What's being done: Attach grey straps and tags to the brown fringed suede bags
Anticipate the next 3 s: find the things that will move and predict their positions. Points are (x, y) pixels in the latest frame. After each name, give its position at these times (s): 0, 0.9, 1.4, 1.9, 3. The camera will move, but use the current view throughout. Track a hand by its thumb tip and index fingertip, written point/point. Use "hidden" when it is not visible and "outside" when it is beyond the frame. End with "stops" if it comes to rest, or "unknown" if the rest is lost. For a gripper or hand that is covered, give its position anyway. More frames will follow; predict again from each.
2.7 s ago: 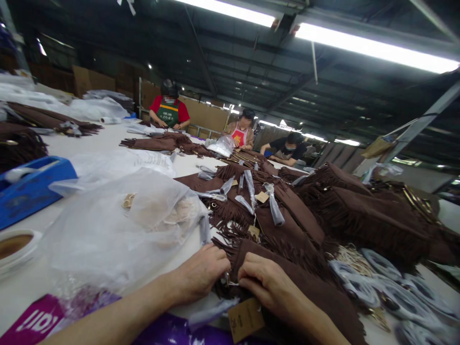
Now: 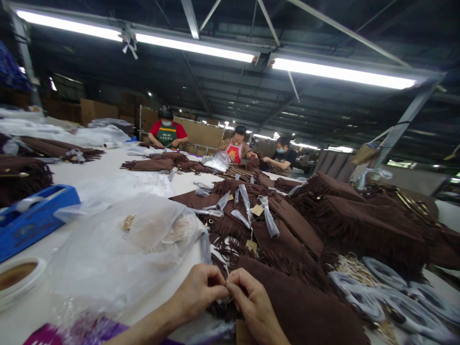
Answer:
left hand: (226, 294)/(227, 294) (225, 280)/(221, 290) (225, 282)/(220, 292) (221, 293)/(218, 294) (221, 307)/(228, 312)
right hand: (228, 282)/(232, 296) (225, 288)/(225, 294) (226, 286)/(228, 297) (242, 293)/(233, 296) (236, 295)/(237, 307)

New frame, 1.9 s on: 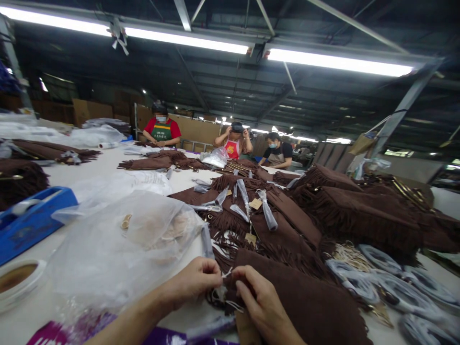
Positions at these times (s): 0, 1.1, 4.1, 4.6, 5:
brown fringed suede bag: (300, 297) (302, 296) (311, 260) (294, 276) (282, 241)
brown paper hang tag with string: (246, 328) hidden (266, 202) (254, 230) (239, 262)
left hand: (221, 285)/(218, 286) (221, 298)/(227, 303) (267, 217)/(267, 220) (234, 243)/(235, 246) (227, 274)/(229, 268)
right hand: (241, 284)/(233, 287) (235, 286)/(237, 298) unknown

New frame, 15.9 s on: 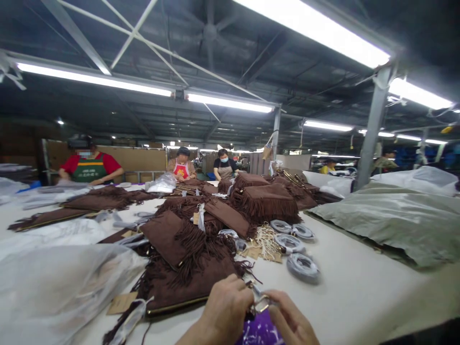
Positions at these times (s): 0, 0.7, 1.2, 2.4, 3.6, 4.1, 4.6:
brown fringed suede bag: (188, 282) (188, 282) (190, 279) (195, 271) (201, 271) (202, 274) (202, 275)
coiled grey wrapped strap: (248, 302) (221, 325) (183, 295) stops
left hand: (248, 304)/(248, 312) (207, 296)/(213, 261) (171, 272)/(170, 288) (162, 269)/(163, 276) (170, 287)/(172, 283) (165, 291)/(173, 293) (162, 292)/(175, 285)
right hand: (264, 307)/(259, 300) (230, 278)/(226, 280) (196, 297)/(195, 308) (172, 290)/(182, 294) (179, 285)/(182, 292) (176, 289)/(178, 296) (180, 293)/(178, 297)

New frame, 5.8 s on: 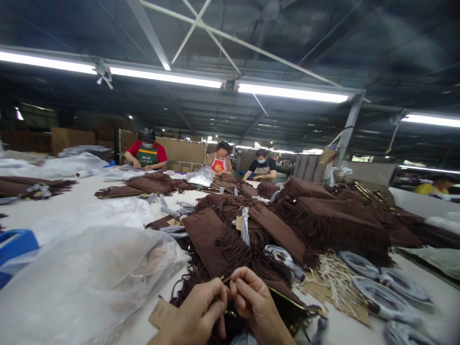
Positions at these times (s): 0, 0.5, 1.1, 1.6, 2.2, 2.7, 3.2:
brown fringed suede bag: (248, 300) (247, 300) (251, 302) (252, 304) (252, 307) stops
left hand: (226, 305)/(224, 313) (232, 306)/(228, 310) (238, 311)/(230, 316) (233, 304)/(236, 297) (232, 296)/(225, 296) (231, 298)/(226, 297) (223, 301)/(225, 313)
right hand: (235, 278)/(233, 281) (254, 300)/(249, 266) (240, 286)/(235, 289) (236, 296)/(232, 302) (236, 296)/(231, 304) stops

